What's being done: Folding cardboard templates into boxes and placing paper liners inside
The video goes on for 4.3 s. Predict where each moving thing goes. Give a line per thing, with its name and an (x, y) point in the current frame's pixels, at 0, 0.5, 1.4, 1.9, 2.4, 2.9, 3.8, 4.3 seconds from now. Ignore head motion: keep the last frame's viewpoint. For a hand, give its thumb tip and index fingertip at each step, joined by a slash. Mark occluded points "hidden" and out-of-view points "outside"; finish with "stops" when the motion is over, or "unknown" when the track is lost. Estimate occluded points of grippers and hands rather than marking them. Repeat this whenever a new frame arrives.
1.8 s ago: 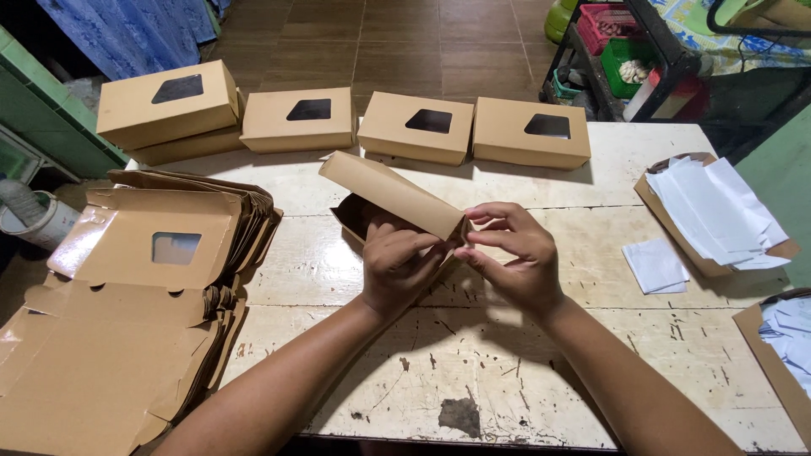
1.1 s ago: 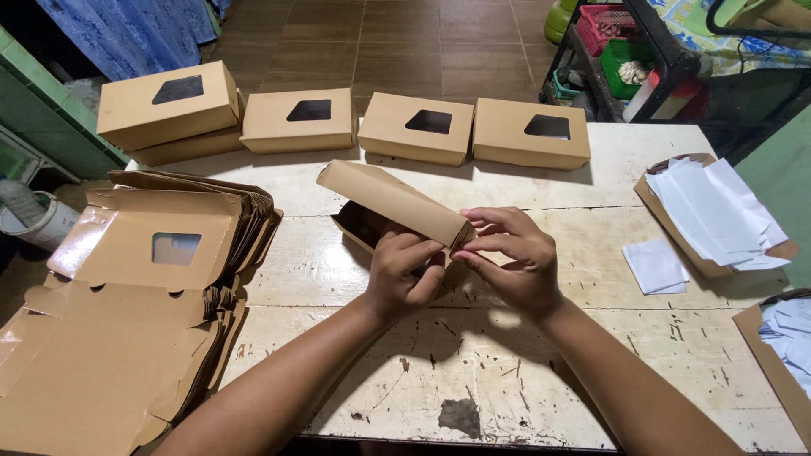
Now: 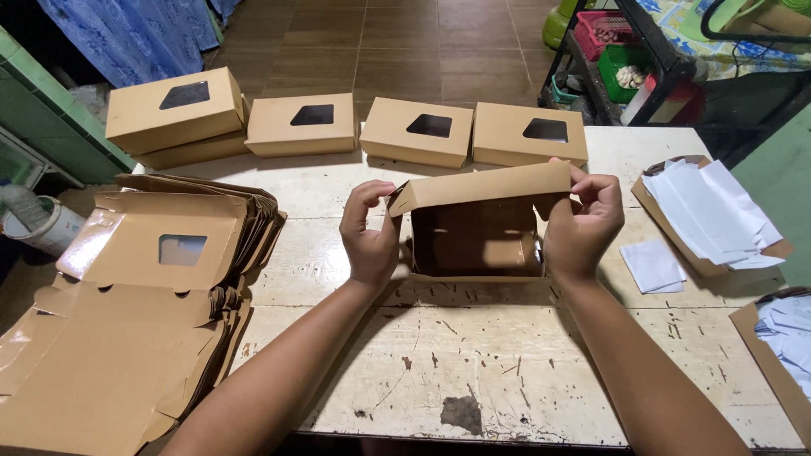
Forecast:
brown cardboard box with window lid: (479, 225) (479, 209) (504, 208) (510, 211) (512, 210) (514, 210) (513, 211) (503, 209)
left hand: (399, 197)/(393, 190) (413, 211)/(413, 203) (441, 240)/(441, 233) (442, 238)/(439, 231) (442, 240)/(443, 235) (443, 241)/(445, 236) (461, 247)/(463, 233) (455, 256)/(446, 188)
right hand: (563, 197)/(572, 197) (506, 215)/(509, 225) (465, 236)/(471, 245) (459, 242)/(469, 249) (462, 240)/(468, 243) (463, 241)/(473, 245) (468, 239)/(479, 245) (480, 228)/(492, 234)

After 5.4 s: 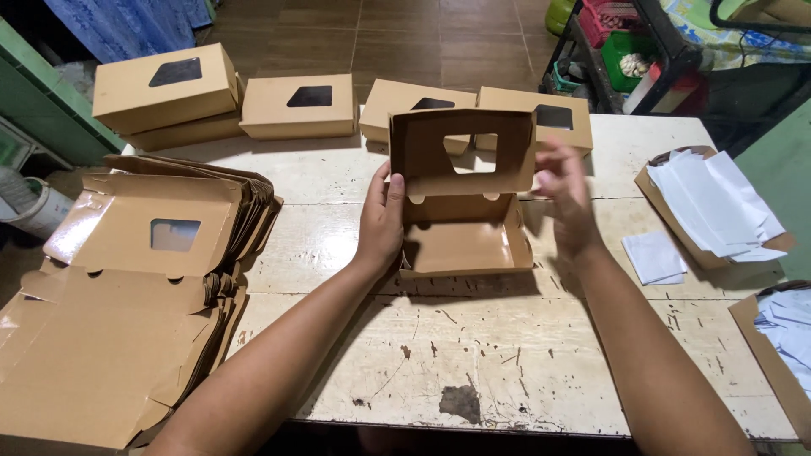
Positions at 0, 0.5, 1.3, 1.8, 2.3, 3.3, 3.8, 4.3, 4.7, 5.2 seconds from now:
brown cardboard box with window lid: (463, 196) (477, 214) (474, 215) (471, 221) (452, 234) (442, 227) (469, 225) (472, 221) (452, 225) (425, 214)
white paper liner sheet: hidden hidden hidden hidden hidden (735, 148) (442, 258) (445, 260) (444, 261) (431, 266)
left hand: (388, 179)/(389, 161) (423, 217)/(431, 184) (433, 211)/(428, 197) (423, 209)/(428, 201) (415, 217)/(417, 203) (409, 213)/(411, 203) (420, 211)/(421, 203) (422, 208)/(417, 205) (413, 212)/(411, 199) (404, 208)/(402, 188)
right hand: (539, 171)/(542, 153) (500, 224)/(505, 193) (483, 218)/(493, 184) (540, 185)/(570, 140) outside (745, 154)/(735, 156) (449, 286)/(458, 275) (429, 320)/(443, 288) (443, 307)/(458, 291) (779, 221)/(776, 210)

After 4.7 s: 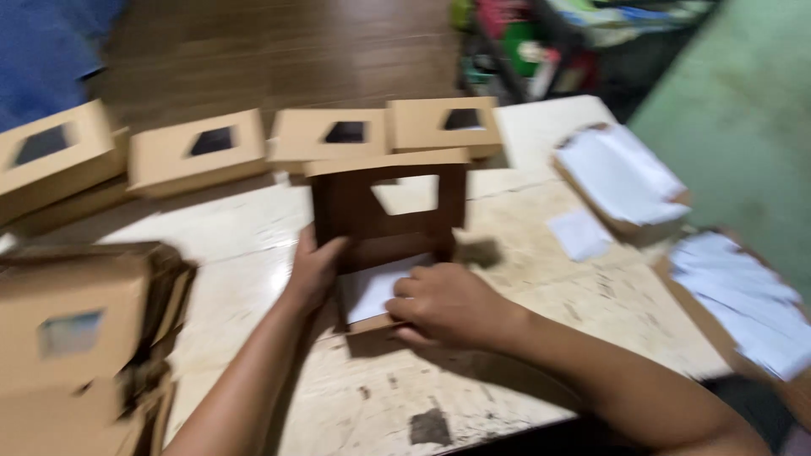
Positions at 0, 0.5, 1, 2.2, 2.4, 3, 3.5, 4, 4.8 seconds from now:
brown cardboard box with window lid: (390, 243) (360, 238) (353, 233) (409, 231) (408, 229) (355, 195) (360, 186) (385, 190) (393, 179)
white paper liner sheet: (385, 286) (378, 289) (377, 287) (385, 289) (383, 291) (381, 245) (379, 228) hidden hidden
small folded white paper: hidden hidden (720, 273) (378, 309) (375, 310) (386, 255) (383, 239) hidden hidden
left hand: (348, 239)/(344, 225) (337, 238)/(331, 217) (336, 235)/(333, 215) (355, 233)/(358, 214) (356, 236)/(358, 216) (319, 222)/(311, 219) (311, 207)/(294, 191) (353, 221)/(314, 179) (377, 244)/(333, 189)
right hand: (395, 333)/(406, 313) (663, 191)/(658, 182) (744, 273)/(713, 261) (401, 310)/(409, 307) (393, 311)/(405, 312) (446, 197)/(447, 168) (437, 196)/(429, 172) (422, 229)/(413, 238) (454, 203)/(427, 182)

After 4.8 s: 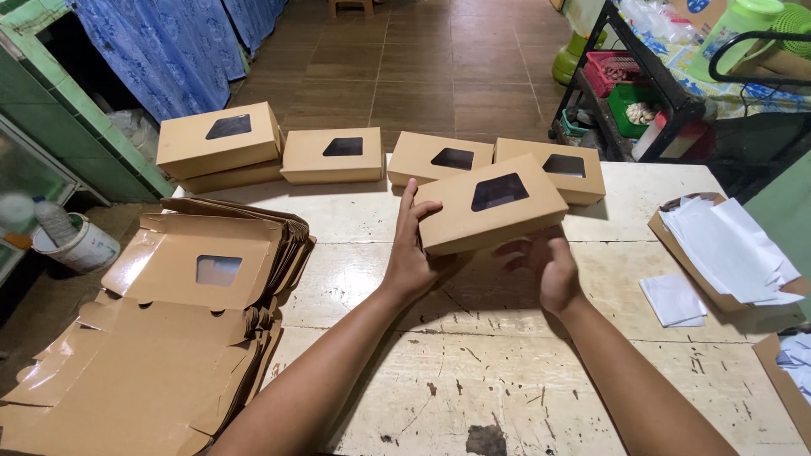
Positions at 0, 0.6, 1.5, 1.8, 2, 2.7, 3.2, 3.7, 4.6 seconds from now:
brown cardboard box with window lid: (490, 206) (498, 212) (489, 230) (483, 238) (491, 233) (502, 229) (509, 234) (523, 245) (525, 244)
left hand: (466, 259)/(439, 203) (459, 258)/(438, 193) (429, 223)/(429, 226) (441, 224)/(441, 235) (451, 237)/(449, 236) (464, 252)/(465, 248) (465, 254)/(466, 251) (474, 277)/(470, 279) (473, 277)/(460, 270)
right hand: (543, 240)/(517, 217) (558, 223)/(554, 196) (498, 252)/(543, 185) (476, 301)/(484, 217) (505, 277)/(494, 211) (483, 270)/(500, 210) (490, 270)/(498, 219) (480, 296)/(482, 238) (486, 294)/(484, 238)

